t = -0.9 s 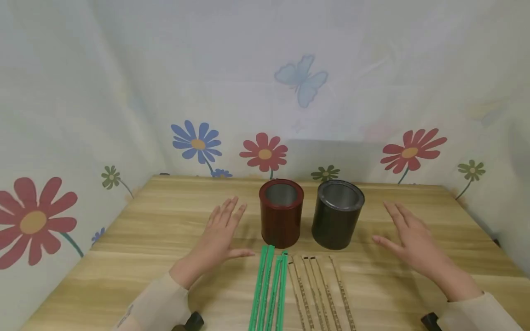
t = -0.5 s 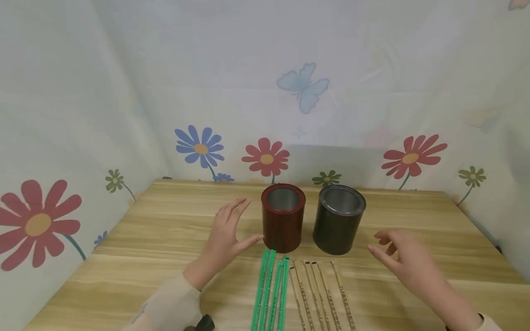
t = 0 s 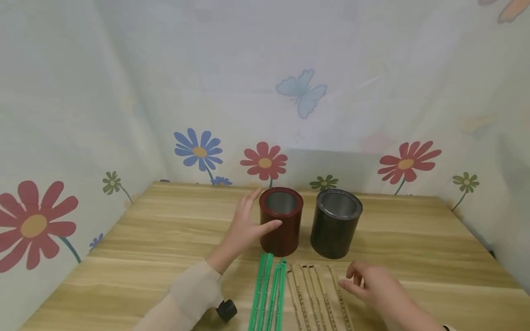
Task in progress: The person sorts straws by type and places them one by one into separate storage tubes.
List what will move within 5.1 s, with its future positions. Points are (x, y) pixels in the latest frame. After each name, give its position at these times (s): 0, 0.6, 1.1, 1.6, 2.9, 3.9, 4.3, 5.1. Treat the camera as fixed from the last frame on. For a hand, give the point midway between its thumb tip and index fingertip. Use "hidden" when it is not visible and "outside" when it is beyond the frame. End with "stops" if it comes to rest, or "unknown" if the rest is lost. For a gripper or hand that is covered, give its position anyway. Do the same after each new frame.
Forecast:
brown paper-wrapped straw: (342, 303) (341, 303) (346, 305) (351, 300) (330, 196) (294, 183) (289, 194) (289, 204)
right hand: (335, 278) (335, 293) (338, 295) (343, 293) (323, 175) (294, 168) (286, 180) (287, 194)

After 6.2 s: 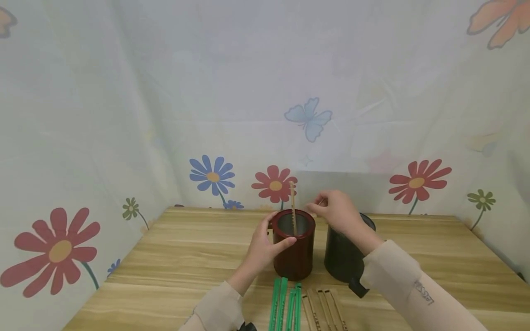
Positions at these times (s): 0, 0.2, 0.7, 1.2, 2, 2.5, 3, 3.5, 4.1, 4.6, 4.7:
brown paper-wrapped straw: (344, 324) (344, 324) (344, 324) (344, 324) (344, 324) (344, 324) (347, 327) (349, 327) (358, 306) (354, 268) (350, 263)
right hand: (304, 207) (311, 209) (316, 232) (323, 268) (335, 311) (339, 318) (338, 319) (342, 319) (344, 294) (338, 240) (337, 234)

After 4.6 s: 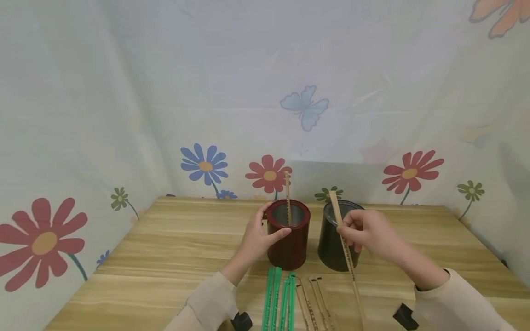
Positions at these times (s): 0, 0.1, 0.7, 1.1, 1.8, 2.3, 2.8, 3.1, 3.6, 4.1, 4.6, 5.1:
brown paper-wrapped straw: (349, 259) (346, 255) (342, 222) (336, 198) (316, 181) (306, 198) (297, 209) (296, 214) stops
right hand: (334, 231) (332, 226) (335, 196) (332, 175) (320, 165) (304, 184) (293, 199) (290, 204) (290, 204) (291, 203) (300, 198) (310, 197)

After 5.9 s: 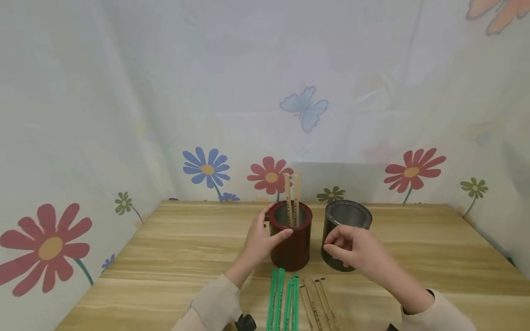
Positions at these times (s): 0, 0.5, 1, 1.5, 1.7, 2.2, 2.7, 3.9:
brown paper-wrapped straw: (332, 316) (332, 316) (332, 316) (332, 316) (332, 316) (332, 317) (336, 316) (347, 289)
right hand: (318, 245) (321, 274) (322, 292) (325, 298) (325, 301) (325, 302) (326, 302) (330, 262)

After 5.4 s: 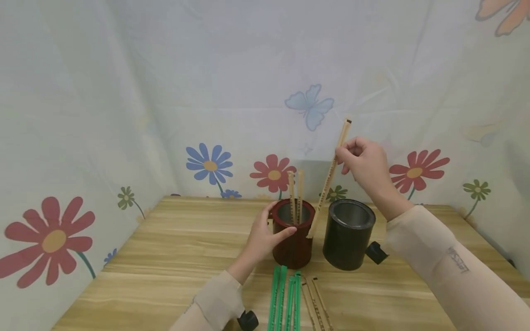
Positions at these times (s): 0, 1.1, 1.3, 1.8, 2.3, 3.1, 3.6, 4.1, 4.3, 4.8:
brown paper-wrapped straw: (330, 178) (315, 187) (314, 189) (308, 203) (304, 212) stops
right hand: (330, 152) (316, 171) (312, 174) (304, 186) (298, 197) (302, 194) (311, 187) (325, 192) (328, 199) (331, 217)

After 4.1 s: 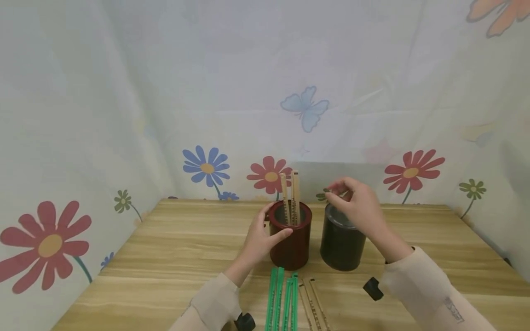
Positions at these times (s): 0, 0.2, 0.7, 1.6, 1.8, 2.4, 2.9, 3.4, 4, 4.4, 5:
brown paper-wrapped straw: (324, 317) (324, 317) (324, 317) (324, 317) (324, 317) (324, 317) (324, 317) (324, 316) (331, 317) (333, 314) (344, 296)
right hand: (320, 193) (323, 200) (326, 218) (320, 257) (317, 266) (314, 289) (316, 297) (316, 298) (319, 297) (320, 295) (322, 265)

